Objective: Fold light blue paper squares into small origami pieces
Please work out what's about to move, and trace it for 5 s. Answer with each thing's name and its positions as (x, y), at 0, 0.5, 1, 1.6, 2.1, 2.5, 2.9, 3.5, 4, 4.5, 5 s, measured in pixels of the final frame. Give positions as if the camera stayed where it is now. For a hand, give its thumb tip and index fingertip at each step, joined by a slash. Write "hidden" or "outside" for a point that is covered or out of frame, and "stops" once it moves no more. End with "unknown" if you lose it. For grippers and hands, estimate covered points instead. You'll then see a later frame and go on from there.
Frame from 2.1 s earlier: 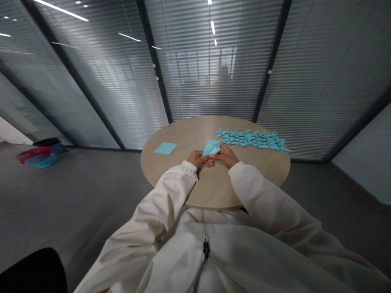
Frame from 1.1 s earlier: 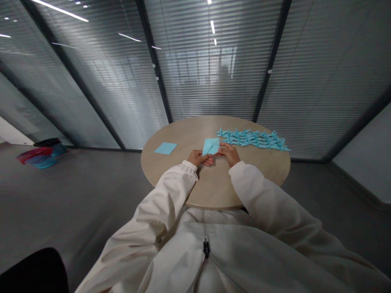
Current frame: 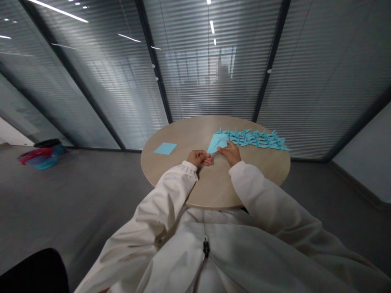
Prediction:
partly folded light blue paper: (218, 142) (217, 144) (216, 143) (213, 147) (212, 154) (210, 159) (212, 156) (212, 149) (213, 152) (210, 158) (211, 157)
left hand: (212, 154)/(210, 157) (213, 157)/(212, 157) (211, 154)/(208, 156) (201, 145)/(200, 147) (201, 144)/(199, 149) (202, 144)/(201, 150) (215, 164)/(204, 139) (207, 154)/(205, 139) (208, 150)/(207, 155) stops
right hand: (217, 148)/(222, 143) (213, 154)/(217, 147) (218, 149)/(221, 145) (212, 157)/(212, 153) (216, 155)/(214, 144) (212, 155)/(211, 152) (216, 151)/(216, 152) (217, 149)/(218, 150) (215, 149)/(217, 147) (212, 154)/(214, 152) (216, 149)/(215, 147)

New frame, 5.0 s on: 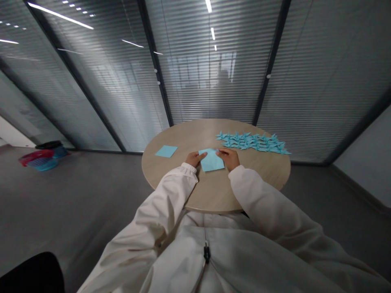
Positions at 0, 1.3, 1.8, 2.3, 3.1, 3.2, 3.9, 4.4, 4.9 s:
partly folded light blue paper: (211, 160) (207, 163) (208, 164) (208, 165) (208, 166) (208, 166) (208, 166) (208, 168) (209, 169)
right hand: (216, 153)/(216, 150) (214, 157)/(209, 154) (210, 161)/(213, 164) stops

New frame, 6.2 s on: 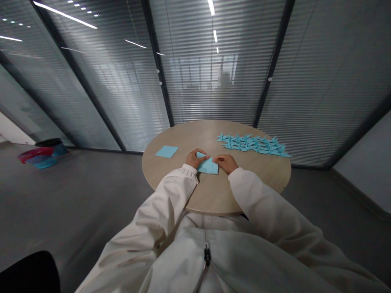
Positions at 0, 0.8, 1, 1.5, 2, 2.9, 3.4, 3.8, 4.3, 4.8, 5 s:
partly folded light blue paper: (208, 165) (209, 161) (210, 161) (215, 160) (212, 167) (209, 154) (210, 157) (210, 158) (210, 158) (212, 159) (212, 160)
left hand: (209, 157)/(204, 155) (202, 149)/(201, 154) (203, 150)/(201, 154) (207, 153)/(205, 158) (213, 161)/(212, 162) (209, 156)/(207, 157) (213, 161)/(213, 160) (213, 161)/(213, 162) (213, 161)/(213, 163) (214, 163)/(214, 165) (215, 166)/(215, 167)
right hand: (212, 160)/(213, 162) (217, 155)/(216, 158) (218, 155)/(217, 157) (223, 151)/(222, 152) (216, 155)/(214, 156) (213, 158)/(215, 161) (214, 160)/(216, 160) (214, 159)/(218, 159) (213, 159)/(217, 159) (213, 160)/(217, 149) (213, 160)/(217, 151)

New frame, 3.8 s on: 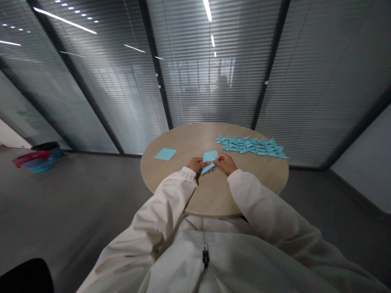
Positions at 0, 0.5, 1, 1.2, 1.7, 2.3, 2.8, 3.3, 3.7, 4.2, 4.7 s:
partly folded light blue paper: (209, 160) (209, 160) (211, 162) (212, 162) (204, 152) (205, 151) (204, 149) stops
left hand: (212, 164)/(212, 165) (212, 164)/(212, 166) (213, 165)/(213, 167) (214, 168)/(214, 169) (208, 156)/(208, 156) (209, 153)/(210, 155) (208, 151)/(210, 155) (215, 158)/(211, 160) (210, 154)/(211, 156) (210, 154)/(210, 154) (213, 156)/(211, 158)
right hand: (213, 162)/(217, 161) (212, 162)/(216, 161) (212, 163)/(216, 151) (213, 162)/(216, 153) (210, 162)/(211, 160) (208, 164)/(207, 166) stops

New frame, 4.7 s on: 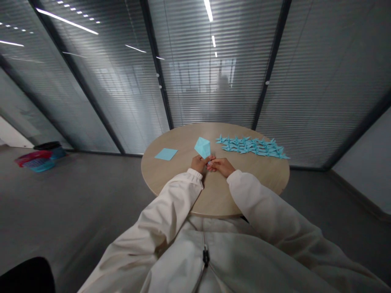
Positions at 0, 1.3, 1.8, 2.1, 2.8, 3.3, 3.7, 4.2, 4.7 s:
partly folded light blue paper: (203, 148) (212, 150) (212, 150) (213, 150) (215, 151) (215, 153) (214, 153) stops
left hand: (213, 156)/(212, 158) (220, 163)/(216, 166) (219, 163)/(217, 165) (220, 164)/(217, 165) (220, 164)/(217, 165) (220, 165)/(217, 166) (221, 166)/(219, 166) (220, 163)/(218, 165) (218, 161)/(216, 163)
right hand: (209, 163)/(208, 167) (217, 155)/(217, 157) (215, 157)/(216, 162) (216, 155)/(217, 159) (220, 152)/(220, 156) (222, 150)/(221, 154) (222, 151)/(221, 155) stops

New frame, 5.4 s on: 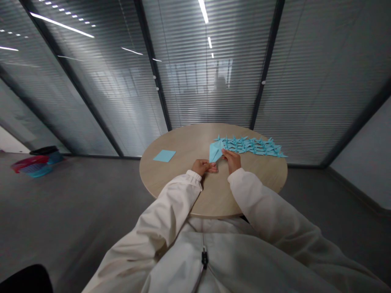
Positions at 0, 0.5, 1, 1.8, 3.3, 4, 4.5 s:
partly folded light blue paper: (216, 151) (215, 148) (211, 155) (213, 164) (214, 163) (216, 160) (208, 156)
left hand: (217, 164)/(215, 166) (208, 155)/(206, 155) (208, 155)/(203, 149) (208, 156)/(205, 155) (207, 161)/(207, 156) (215, 165)/(204, 151) (202, 153)/(199, 150)
right hand: (223, 150)/(222, 152) (222, 151)/(222, 154) (214, 159)/(218, 146) (216, 155)/(218, 159) (217, 154)/(217, 157) (223, 150)/(224, 152) (216, 157)/(218, 155)

